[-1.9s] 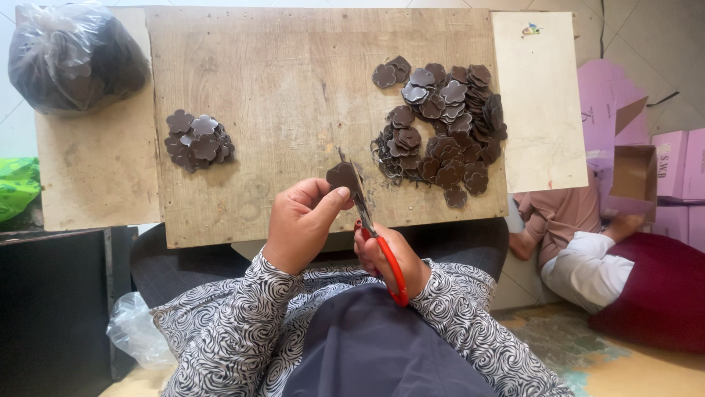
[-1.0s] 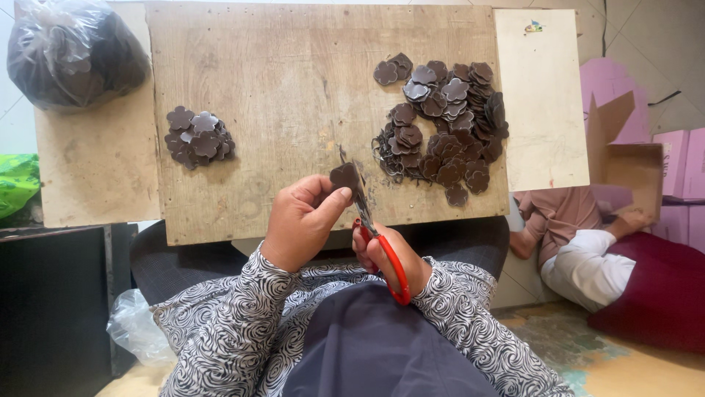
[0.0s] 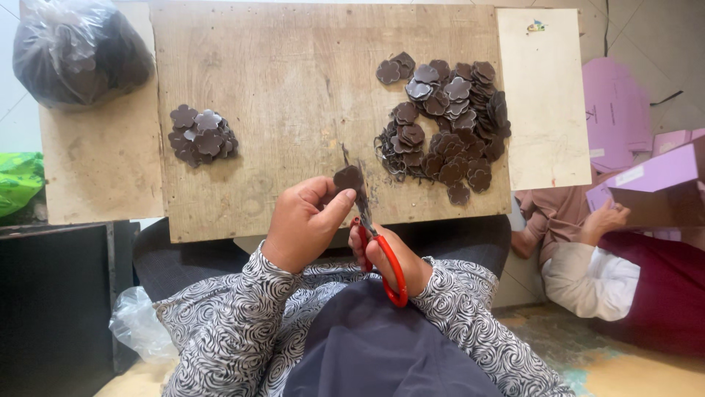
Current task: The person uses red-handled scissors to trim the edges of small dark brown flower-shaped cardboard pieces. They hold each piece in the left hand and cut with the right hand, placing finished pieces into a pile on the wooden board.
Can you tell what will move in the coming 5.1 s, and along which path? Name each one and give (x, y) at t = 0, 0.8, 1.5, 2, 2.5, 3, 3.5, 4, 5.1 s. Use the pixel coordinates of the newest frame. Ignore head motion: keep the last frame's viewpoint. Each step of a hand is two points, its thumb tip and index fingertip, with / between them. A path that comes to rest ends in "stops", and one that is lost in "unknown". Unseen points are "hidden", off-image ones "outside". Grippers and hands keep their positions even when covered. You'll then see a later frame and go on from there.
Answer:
dark brown flower-shaped cardboard piece: (348, 180) (346, 186) (351, 192) (341, 191) (340, 190) (341, 190) (343, 193) (348, 198) (336, 201)
left hand: (349, 193)/(343, 205) (349, 192)/(348, 190) (354, 198)/(355, 197) (344, 197)/(347, 192) (344, 198)/(342, 194) (344, 198)/(342, 194) (348, 200)/(345, 195) (351, 203)/(353, 200) (343, 211)/(326, 194)
right hand: (373, 244)/(354, 247) (372, 250)/(355, 252) (387, 251)/(352, 252) (376, 252)/(359, 256) (374, 255)/(360, 256) (374, 249)/(362, 256) (378, 254)/(363, 253) (387, 257)/(355, 257) (371, 265)/(353, 257)

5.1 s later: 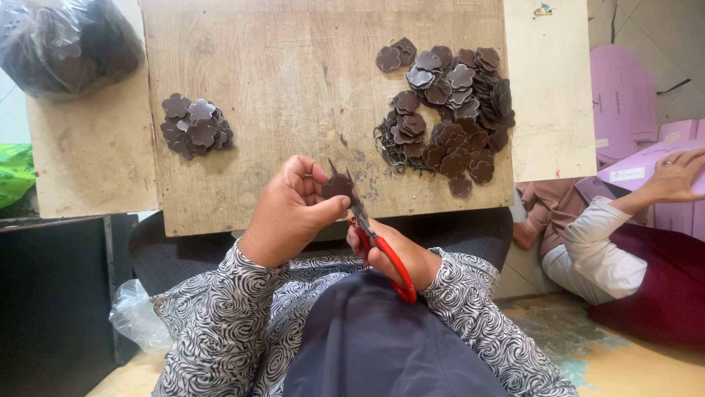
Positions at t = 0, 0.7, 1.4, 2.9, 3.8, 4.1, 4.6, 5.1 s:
dark brown flower-shaped cardboard piece: (337, 189) (333, 191) (334, 192) (350, 196) (355, 191) (354, 191) (346, 190) (341, 187)
left hand: (344, 199)/(327, 181) (341, 202)/(321, 183) (340, 202)/(324, 183) (351, 196)/(352, 193) (358, 193)/(353, 195) (357, 193)/(353, 193) (347, 189)/(348, 188) (344, 184)/(344, 183)
right hand: (372, 254)/(353, 246) (368, 258)/(357, 246) (366, 258)/(356, 248) (381, 245)/(354, 243) (378, 233)/(367, 243) (376, 231)/(369, 242) (374, 231)/(369, 244) (369, 231)/(367, 244)

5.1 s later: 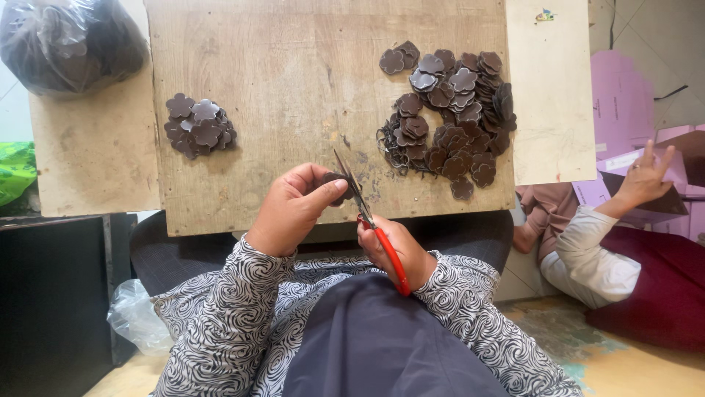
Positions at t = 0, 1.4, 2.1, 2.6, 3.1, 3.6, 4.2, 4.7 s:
dark brown flower-shaped cardboard piece: (338, 186) (335, 174) (334, 172) (327, 169) (337, 178) stops
left hand: (341, 184)/(341, 183) (342, 175)/(343, 180) (341, 174)/(343, 178) (333, 174)/(338, 169) (341, 187)/(328, 164) (343, 187)/(325, 168) stops
right hand: (366, 231)/(364, 245) (365, 231)/(354, 236) (363, 227)/(356, 236) (370, 228)/(356, 231) (360, 243)/(352, 236) (360, 251)/(353, 239) (363, 253)/(354, 240) (368, 242)/(361, 245)

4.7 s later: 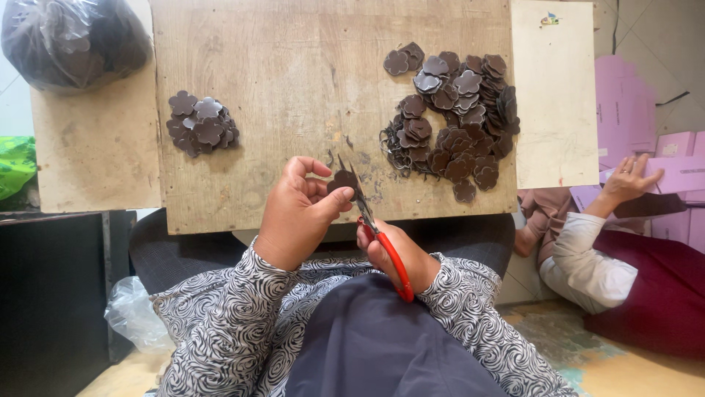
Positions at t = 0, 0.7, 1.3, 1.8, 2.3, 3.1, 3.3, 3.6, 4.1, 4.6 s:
left hand: (348, 191)/(328, 175) (345, 199)/(326, 175) (342, 197)/(322, 176) (338, 194)/(318, 175) (344, 195)/(323, 177) (347, 196)/(344, 193) (347, 197)/(344, 190) (351, 193)/(350, 187) (345, 196)/(344, 187) (349, 197)/(349, 192)
right hand: (373, 245)/(366, 248) (372, 254)/(361, 245) (372, 251)/(366, 251) (373, 255)/(365, 252) (371, 255)/(363, 249) (384, 264)/(351, 247) (379, 259)/(342, 232) (385, 256)/(348, 247) (385, 258)/(344, 234) (378, 259)/(353, 242)

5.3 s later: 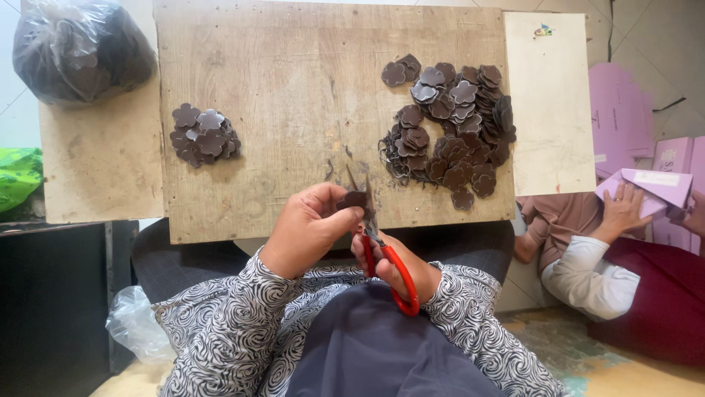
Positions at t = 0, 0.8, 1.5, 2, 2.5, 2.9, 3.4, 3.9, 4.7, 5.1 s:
left hand: (357, 212)/(358, 206) (353, 204)/(352, 200) (351, 206)/(354, 204) (348, 210)/(340, 194) (353, 211)/(340, 192) (352, 216)/(338, 192) (359, 216)/(355, 212) (357, 215)/(357, 216) (360, 203)/(357, 203) (359, 201)/(357, 202)
right hand: (384, 268)/(355, 257) (381, 273)/(354, 258) (383, 267)/(356, 255) (379, 272)/(363, 254) (379, 269)/(367, 256) (382, 274)/(367, 258) (391, 276)/(357, 256) (396, 273)/(352, 248) (380, 250)/(367, 254) (376, 243)/(367, 253)

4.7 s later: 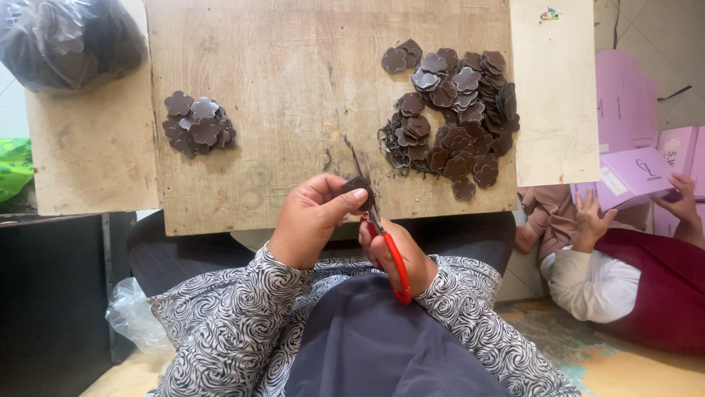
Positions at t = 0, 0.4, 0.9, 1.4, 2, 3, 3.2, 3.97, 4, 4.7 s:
dark brown flower-shaped cardboard piece: (356, 191) (355, 187) (351, 187) (346, 188) (340, 187) (342, 191) (342, 191) (338, 191) (338, 191) (339, 180)
left hand: (359, 192)/(356, 193) (358, 191)/(355, 191) (354, 192)/(352, 191) (348, 189)/(350, 188) (339, 183)/(343, 184) (346, 190)/(347, 194) (345, 189)/(346, 194) (340, 189)/(342, 193) (339, 189)/(342, 192) (346, 188)/(343, 186)

